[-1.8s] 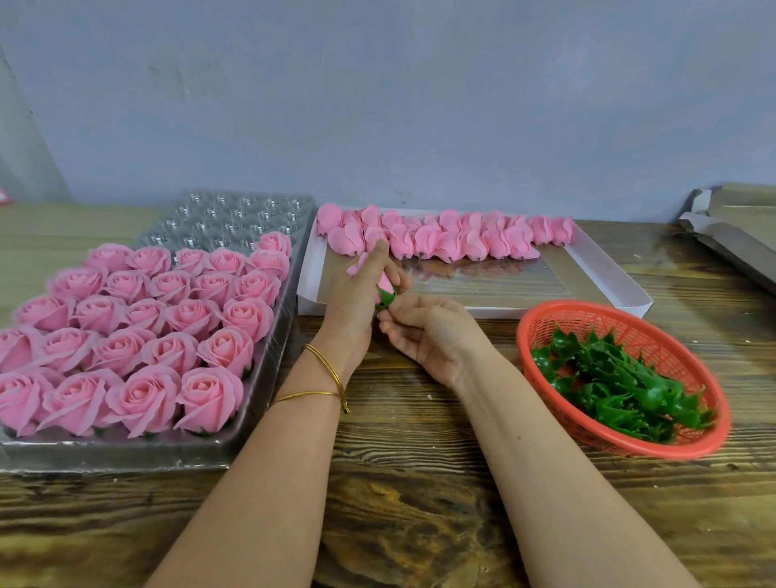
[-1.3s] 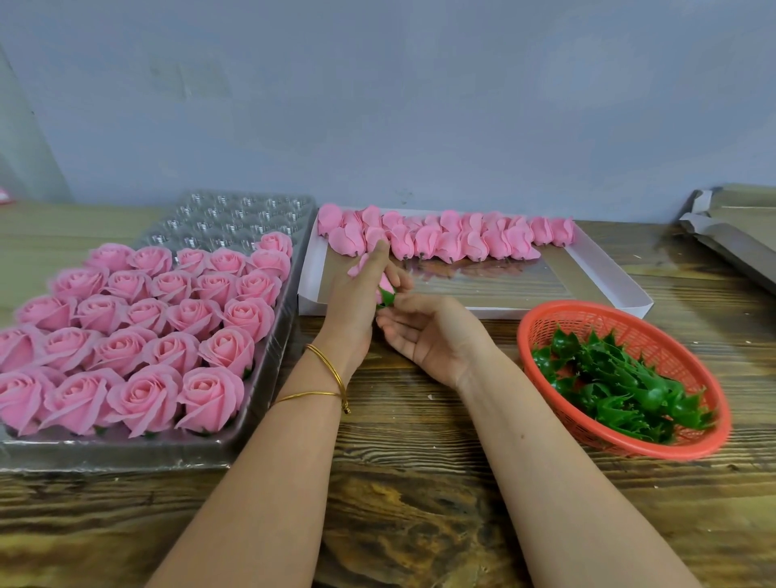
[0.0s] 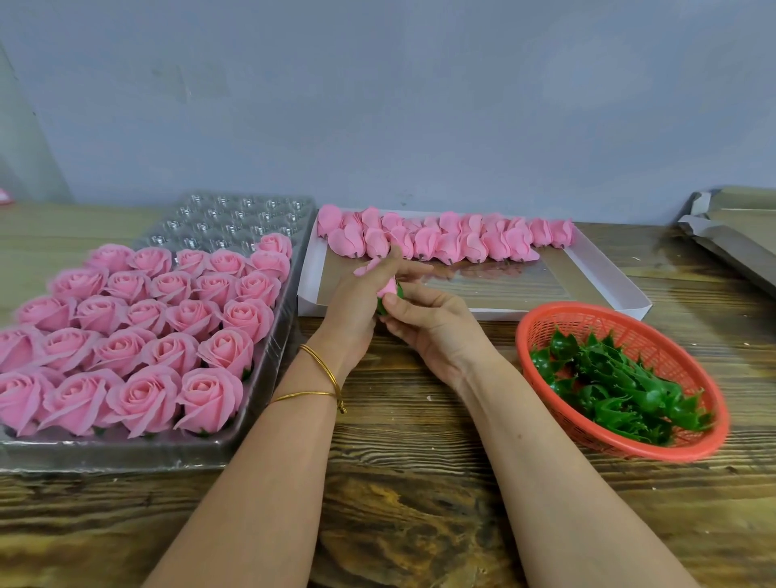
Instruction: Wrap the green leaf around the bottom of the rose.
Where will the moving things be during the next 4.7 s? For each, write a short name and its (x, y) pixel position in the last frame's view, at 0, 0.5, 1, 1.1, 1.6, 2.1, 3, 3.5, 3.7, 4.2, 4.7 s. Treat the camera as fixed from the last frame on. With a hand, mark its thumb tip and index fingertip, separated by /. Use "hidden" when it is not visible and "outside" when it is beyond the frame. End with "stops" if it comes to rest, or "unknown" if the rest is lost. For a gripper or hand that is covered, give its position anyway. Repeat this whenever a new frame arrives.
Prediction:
pink rose with green leaf base: (383, 280) (389, 261) (380, 275) (379, 275) (376, 273) (408, 296) (409, 290) (401, 290) (408, 294) (410, 295) (420, 305)
left hand: (403, 247)/(430, 272) (435, 285)/(425, 273) (428, 282)/(422, 291) (425, 277)/(424, 285) (407, 261)/(400, 281) (423, 294)/(425, 302) (418, 282)/(426, 301) (420, 281)/(414, 309) (426, 286)/(423, 307) (426, 284)/(433, 286) (433, 306)/(435, 322)
right hand: (383, 300)/(375, 288) (393, 290)/(388, 272) (385, 305)/(374, 276) (386, 304)/(375, 277) (408, 289)/(395, 278) (416, 258)/(402, 262) (379, 278)/(379, 272) (423, 254)/(400, 284) (438, 251)/(416, 286) (425, 259)/(399, 274) (424, 265)/(418, 285)

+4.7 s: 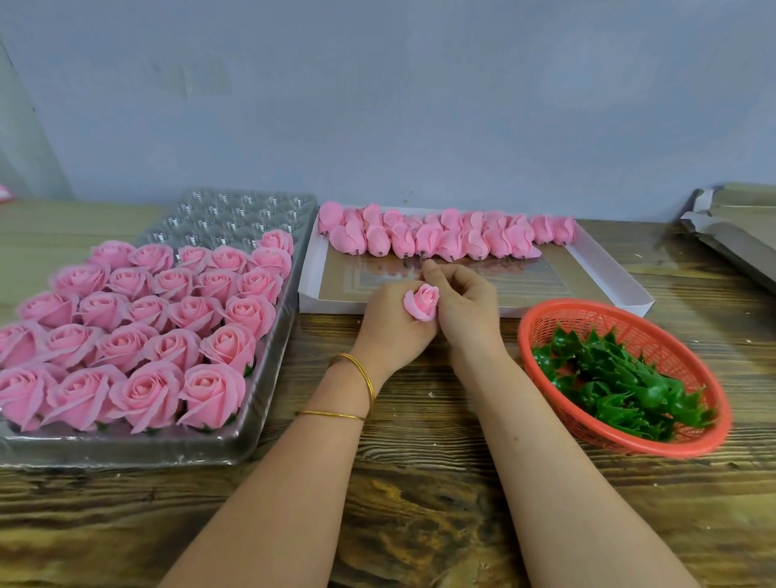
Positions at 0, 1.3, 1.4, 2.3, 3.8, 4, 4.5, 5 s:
pink rose with green leaf base: (422, 302) (408, 291) (408, 290) (411, 294) (414, 297) (414, 297) (413, 303) (414, 292)
left hand: (435, 303)/(437, 318) (415, 289)/(420, 301) (416, 289)/(423, 302) (439, 303)/(436, 305) (451, 341)/(421, 332) (447, 345)/(425, 331) (451, 336)/(456, 313) (426, 297)/(439, 301)
right hand: (426, 262)/(420, 282) (386, 277)/(399, 278) (382, 276)/(398, 274) (419, 255)/(409, 270) (413, 258)/(385, 291) (414, 267)/(401, 279) (402, 286)/(406, 291) (386, 294)/(393, 282)

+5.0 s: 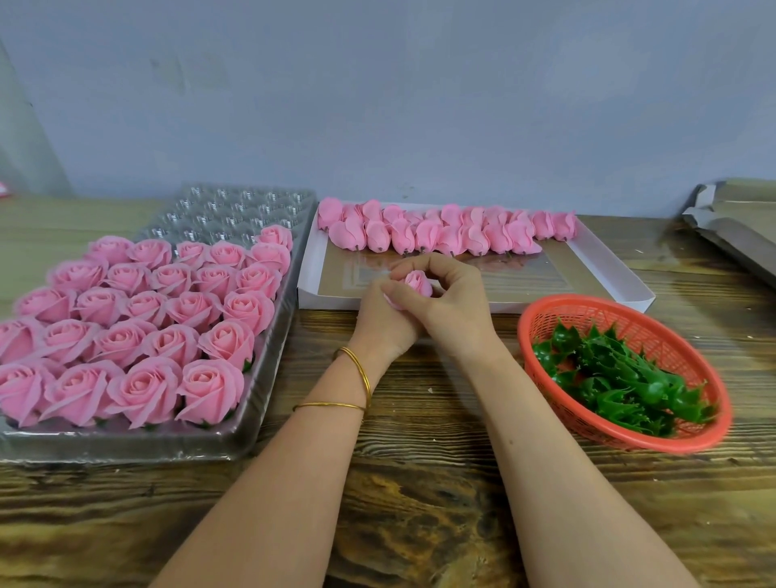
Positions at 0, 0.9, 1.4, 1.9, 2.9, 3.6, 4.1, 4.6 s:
pink rose with green leaf base: (413, 287) (399, 281) (406, 293) (414, 287) (395, 280) (402, 284) (394, 282) (391, 280)
left hand: (426, 292)/(439, 297) (422, 285)/(428, 283) (423, 289)/(430, 305) (418, 278)/(425, 297) (406, 267)/(413, 284) (421, 282)/(424, 274) (416, 274)/(417, 289) (404, 269)/(409, 286)
right hand: (386, 289)/(393, 277) (390, 298)/(389, 264) (406, 255)/(401, 281) (383, 270)/(377, 270) (416, 258)/(384, 272) (426, 262)/(408, 265) (404, 264)/(402, 279) (406, 265)/(397, 275)

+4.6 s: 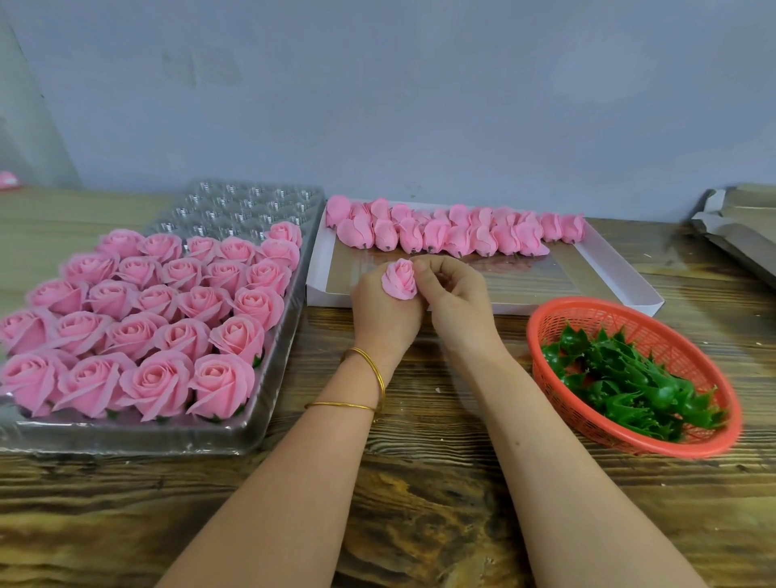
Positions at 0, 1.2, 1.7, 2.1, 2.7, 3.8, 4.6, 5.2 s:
pink rose with green leaf base: (400, 279) (429, 302) (426, 296) (413, 294) (416, 289) (412, 288) (416, 290) (410, 283)
left hand: (414, 268)/(419, 285) (448, 322)/(447, 313) (448, 316)/(451, 313) (430, 290)/(433, 309) (446, 277)/(445, 288) (457, 317)/(466, 292) (455, 315)/(458, 295) (448, 316)/(447, 296)
right hand: (416, 264)/(406, 274) (428, 259)/(433, 280) (459, 242)/(436, 255) (416, 250)/(389, 272) (391, 269)/(391, 265) (413, 266)/(402, 255) (400, 277)/(398, 268) (413, 293)/(403, 264)

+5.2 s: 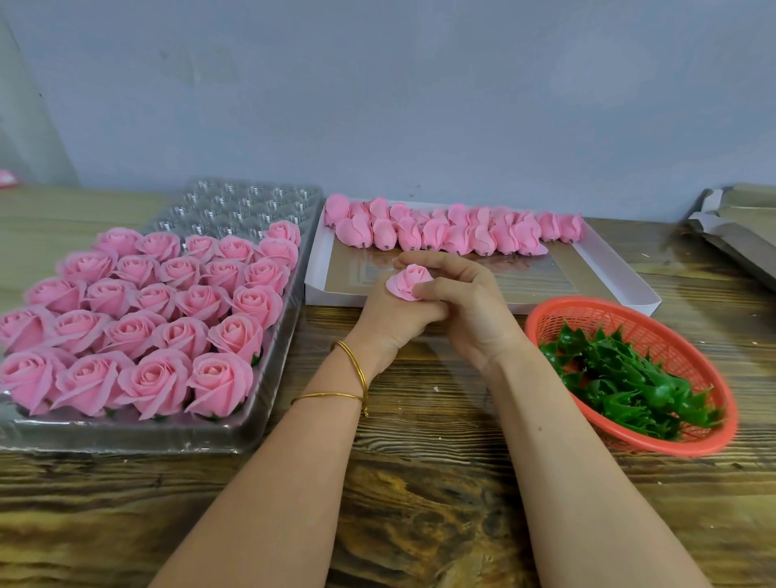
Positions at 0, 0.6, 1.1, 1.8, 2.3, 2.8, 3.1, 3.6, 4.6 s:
pink rose with green leaf base: (409, 282) (416, 287) (417, 288) (418, 291) (431, 312) (416, 287) (402, 283) (399, 279) (384, 269)
left hand: (446, 315)/(446, 295) (450, 318)/(462, 300) (456, 314)/(466, 291) (451, 322)/(455, 301) (459, 345)/(462, 318) (449, 300)/(458, 290) (445, 298)/(453, 287) (423, 292)/(428, 288) (413, 270)/(401, 272)
right hand: (411, 292)/(401, 263) (420, 258)/(409, 260) (395, 279)/(397, 272) (414, 272)/(395, 268) (412, 252)/(396, 281) (402, 268)/(393, 274) (405, 269)/(391, 263) (410, 273)/(392, 256) (424, 288)/(396, 264)

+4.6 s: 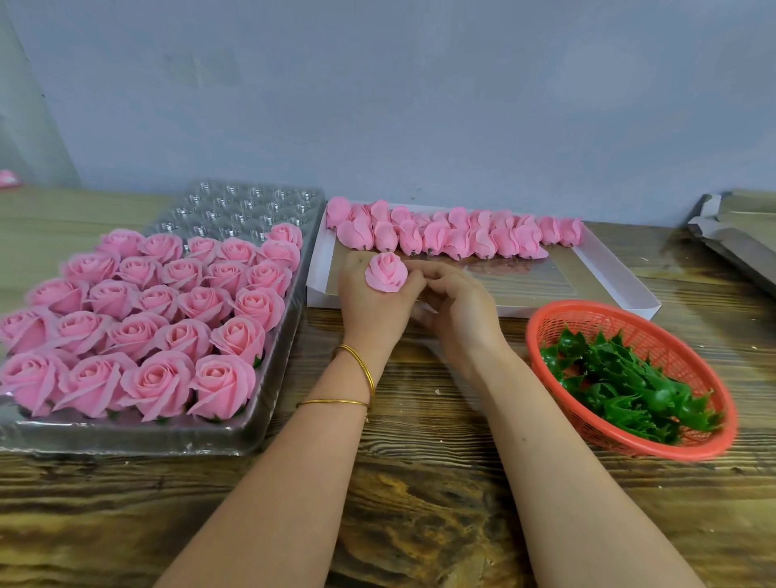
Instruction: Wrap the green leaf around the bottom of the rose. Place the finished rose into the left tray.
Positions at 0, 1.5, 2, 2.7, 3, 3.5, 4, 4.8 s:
pink rose with green leaf base: (386, 272) (394, 268) (405, 270) (401, 280) (401, 283) (397, 281) (392, 277) (332, 117)
left hand: (415, 273)/(403, 275) (435, 274)/(417, 236) (416, 245)/(401, 227) (418, 267)/(421, 254) (420, 276)/(419, 274) (409, 273)/(411, 280) (403, 270)/(407, 277) (341, 115)/(350, 124)
right hand: (425, 291)/(398, 267) (398, 301)/(392, 277) (411, 281)/(407, 266) (412, 297)/(407, 265) (412, 298)/(422, 263) (407, 294)/(415, 276) stops

